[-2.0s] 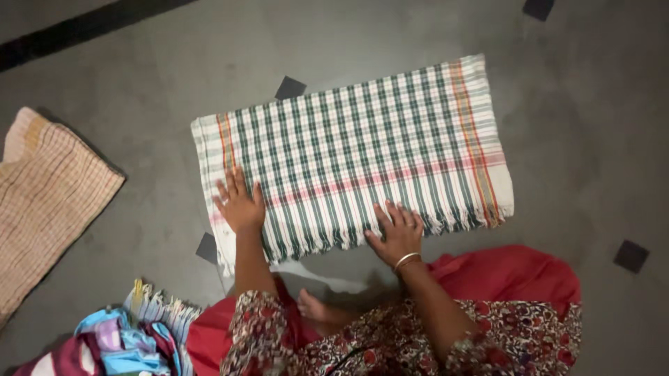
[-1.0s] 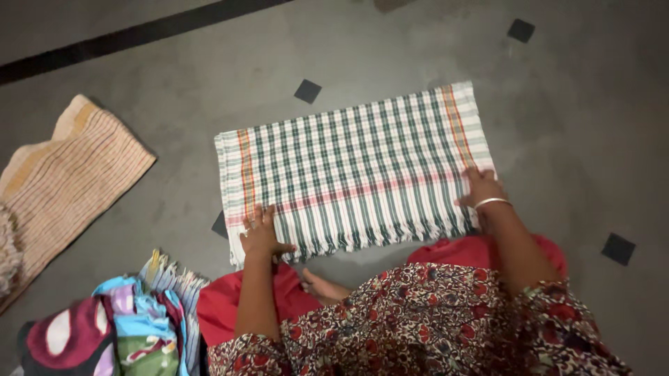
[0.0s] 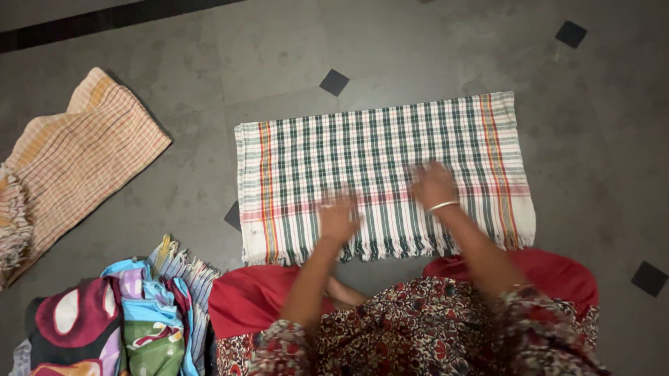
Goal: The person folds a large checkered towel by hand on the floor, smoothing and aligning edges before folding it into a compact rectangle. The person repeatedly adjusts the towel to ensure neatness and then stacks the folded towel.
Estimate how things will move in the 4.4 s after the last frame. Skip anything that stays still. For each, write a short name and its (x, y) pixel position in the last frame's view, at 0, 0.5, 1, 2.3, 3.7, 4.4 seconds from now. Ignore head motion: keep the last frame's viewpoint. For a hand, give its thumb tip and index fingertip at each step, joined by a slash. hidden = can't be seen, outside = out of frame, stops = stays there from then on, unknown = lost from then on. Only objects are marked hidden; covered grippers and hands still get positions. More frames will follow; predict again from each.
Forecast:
left hand: (363, 217)/(354, 194) (300, 184)/(272, 161) (373, 191)/(366, 169) (378, 158)/(372, 128) (352, 239)/(346, 203) (378, 243)/(380, 228)
right hand: (414, 188)/(418, 172) (484, 151)/(489, 131) (405, 146)/(400, 127) (386, 140)/(379, 122) (381, 225)/(373, 204) (386, 242)/(379, 220)

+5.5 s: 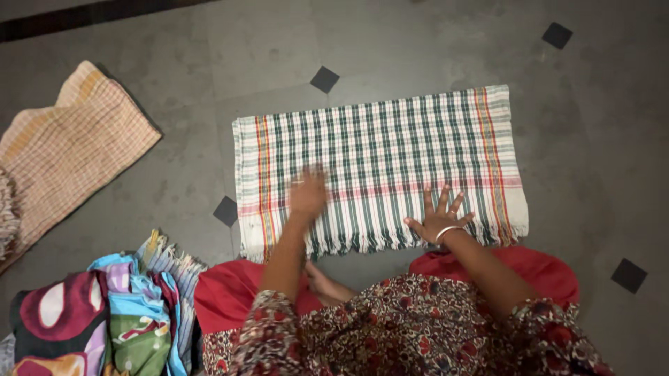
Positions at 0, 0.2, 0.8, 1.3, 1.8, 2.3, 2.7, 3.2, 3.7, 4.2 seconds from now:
left hand: (324, 188)/(321, 172) (266, 187)/(256, 167) (305, 155)/(297, 134) (392, 210)/(400, 188) (339, 124)/(321, 104) (335, 125)/(325, 111) (330, 187)/(314, 169) (331, 201)/(319, 180) stops
right hand: (404, 219)/(428, 188) (403, 218)/(426, 189) (400, 215)/(424, 185) (401, 217)/(423, 187) (401, 217)/(423, 188) (398, 217)/(421, 188) (401, 215)/(424, 185) (348, 220)/(342, 198) (393, 173)/(388, 163) (472, 111)/(483, 92)

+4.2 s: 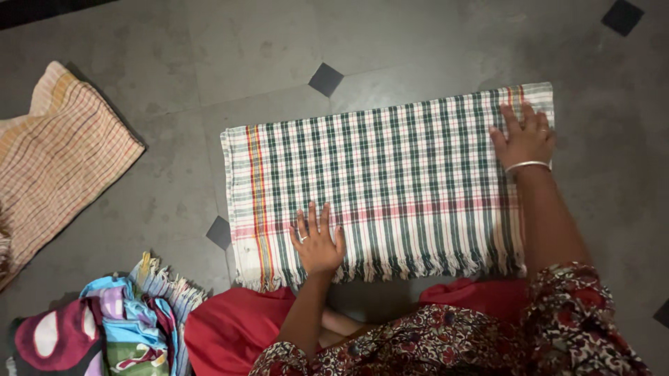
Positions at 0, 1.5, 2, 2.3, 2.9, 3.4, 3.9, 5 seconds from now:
green and white checkered towel: (390, 190) (390, 190) (390, 190) (384, 192) (396, 188) (439, 187) (379, 189) (378, 188)
left hand: (338, 227)/(324, 204) (340, 228)/(325, 204) (344, 247)/(334, 219) (286, 248)/(248, 238) (275, 250)/(266, 246) (301, 251)/(293, 240) (305, 243)/(290, 231) (302, 247)/(299, 228)
right hand: (490, 128)/(503, 104) (489, 196)/(510, 172) (416, 245)/(398, 232) (521, 253)/(531, 234) (541, 251)/(548, 230) (593, 218)/(621, 211) (324, 259)/(321, 246) (381, 264)/(390, 234)

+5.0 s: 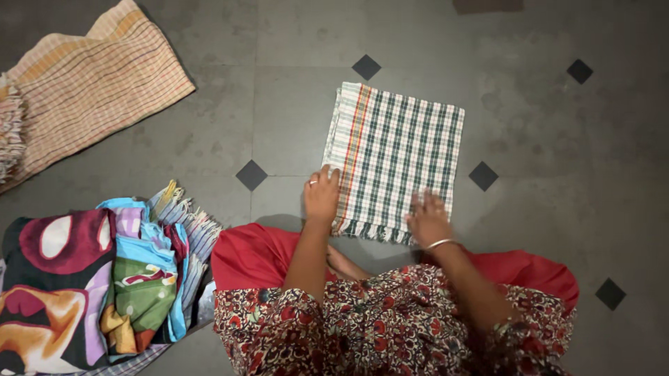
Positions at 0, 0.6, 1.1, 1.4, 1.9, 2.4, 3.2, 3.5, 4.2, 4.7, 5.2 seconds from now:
left hand: (334, 188)/(335, 169) (365, 195)/(357, 166) (366, 187)/(359, 158) (365, 187)/(360, 158) (366, 185)/(361, 155) (364, 188)/(359, 157) (364, 188)/(359, 160) (364, 188)/(358, 161) (363, 185)/(352, 156) (366, 188)/(356, 158) (366, 192)/(356, 160)
right hand: (403, 214)/(414, 190) (430, 140)/(448, 118) (410, 131)/(410, 111) (399, 142)/(404, 121) (391, 100)/(396, 77) (354, 126)/(346, 110) (358, 124)/(350, 108) (353, 123)/(351, 101) (349, 106)/(351, 85) (432, 105)/(448, 91) (404, 111)/(413, 89)

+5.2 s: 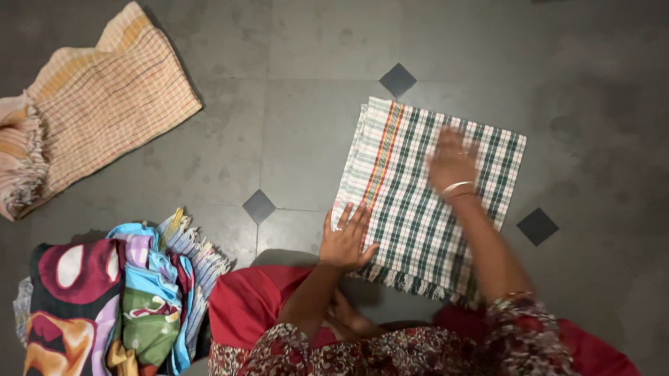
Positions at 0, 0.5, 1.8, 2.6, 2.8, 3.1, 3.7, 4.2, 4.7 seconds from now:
left hand: (376, 247)/(367, 211) (371, 243)/(364, 207) (458, 282)/(464, 252) (443, 244)/(447, 216) (397, 191)/(387, 160) (449, 252)/(464, 231) (436, 208)/(447, 182) (408, 181)/(396, 150) (458, 265)/(470, 243)
right hand: (429, 154)/(443, 127) (382, 228)/(396, 199) (473, 252)/(497, 234) stops

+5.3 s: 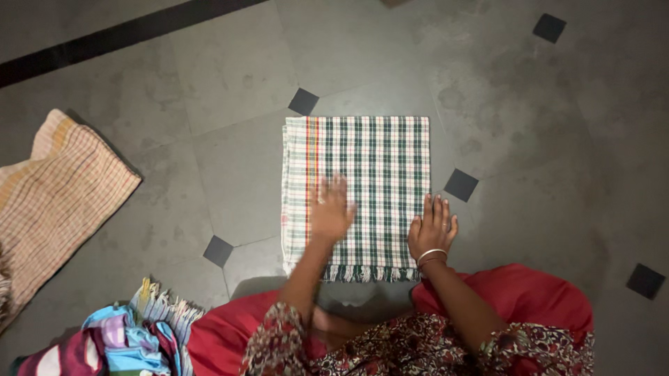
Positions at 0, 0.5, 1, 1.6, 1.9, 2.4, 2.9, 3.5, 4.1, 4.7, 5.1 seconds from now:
green and white checkered towel: (356, 197) (356, 197) (352, 196) (322, 217) (277, 186) (347, 249) (379, 227) (376, 233) (373, 246) stops
left hand: (355, 202)/(344, 177) (386, 265)/(377, 231) (299, 244)/(273, 234) (243, 214)/(241, 204) (278, 193)/(285, 187) (396, 318)/(396, 301) (297, 227)/(295, 228) (290, 199)/(313, 194) (383, 268)/(371, 236) (349, 268)/(315, 229) (375, 281)/(359, 237)
right hand: (418, 218)/(430, 195) (416, 216)/(431, 193) (408, 247)/(424, 216) (381, 277)/(377, 255) (385, 262)/(381, 248) (388, 257)/(391, 235) (428, 262)/(413, 221) (415, 286)/(402, 236) (412, 288)/(405, 238) (395, 310)/(394, 248) (393, 319)/(393, 248)

